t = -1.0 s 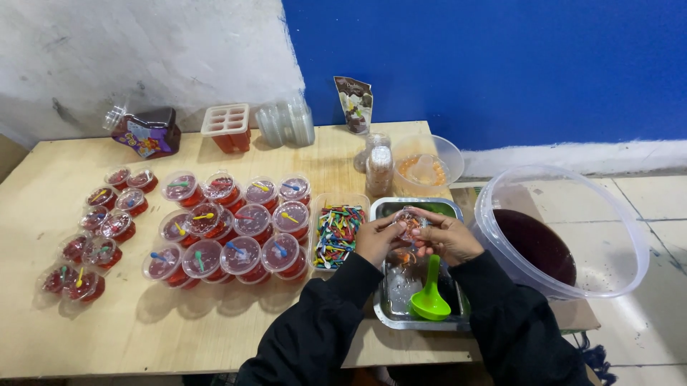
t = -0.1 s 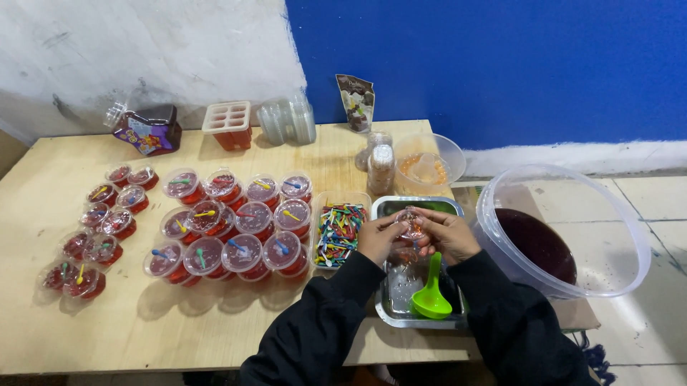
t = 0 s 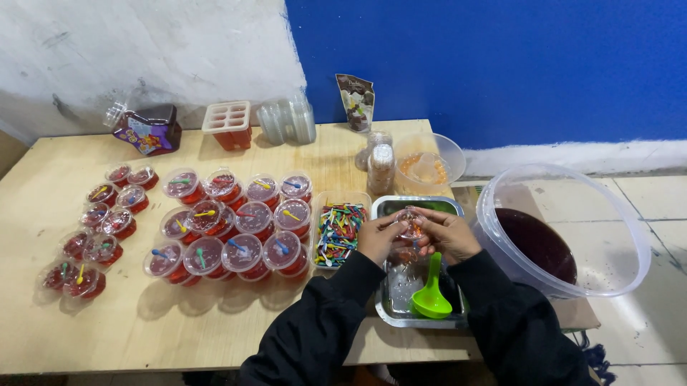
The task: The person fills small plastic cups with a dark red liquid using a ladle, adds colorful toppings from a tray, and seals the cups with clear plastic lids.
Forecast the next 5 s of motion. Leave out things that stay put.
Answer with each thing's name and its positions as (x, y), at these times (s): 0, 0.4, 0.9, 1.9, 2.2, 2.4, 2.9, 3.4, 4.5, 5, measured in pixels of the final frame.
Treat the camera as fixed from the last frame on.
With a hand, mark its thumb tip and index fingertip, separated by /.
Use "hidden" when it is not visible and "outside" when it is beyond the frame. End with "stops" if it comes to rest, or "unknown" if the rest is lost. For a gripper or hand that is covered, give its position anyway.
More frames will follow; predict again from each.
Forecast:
left hand: (409, 223)/(403, 211) (410, 222)/(404, 211) (420, 228)/(406, 204) (423, 232)/(408, 209) (423, 232)/(409, 209) (421, 229)/(407, 207) (401, 228)/(399, 215) (404, 236)/(399, 217) (343, 229)/(341, 222) (349, 219)/(344, 214)
right hand: (415, 222)/(414, 206) (411, 229)/(412, 208) (414, 225)/(417, 204) (416, 227)/(416, 205) (416, 228)/(415, 206) (417, 222)/(416, 205) (419, 219)/(414, 214) (417, 221)/(418, 218) (353, 220)/(355, 217) (356, 211)/(364, 208)

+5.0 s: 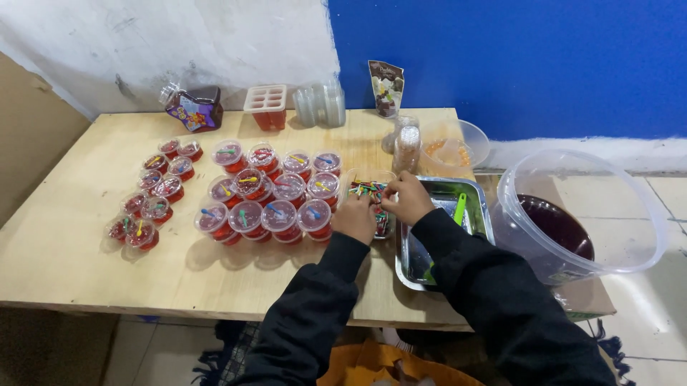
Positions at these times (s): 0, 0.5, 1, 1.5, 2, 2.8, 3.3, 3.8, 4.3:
small lidded plastic cup of red liquid: (433, 217) (433, 217) (433, 217) (433, 217) (433, 217) (434, 217) (389, 188) (309, 163) (293, 163)
tiny blue plastic spoon: hidden (422, 198) (432, 211) (432, 211) (430, 210) (432, 213) (388, 185) (309, 162) (293, 162)
left hand: (372, 208)/(368, 203) (418, 200)/(417, 197) (423, 214)/(425, 211) (424, 215)/(424, 212) (417, 209)/(423, 202) (419, 212)/(422, 202) (373, 197)/(374, 174) (295, 194)/(282, 165) (295, 190)/(279, 164)
right hand: (379, 201)/(388, 198) (431, 193)/(430, 195) (439, 211)/(444, 214) (438, 210)/(443, 206) (436, 209)/(444, 205) (443, 205)/(441, 207) (399, 181)/(400, 184) (321, 159)/(321, 160) (303, 161)/(304, 159)

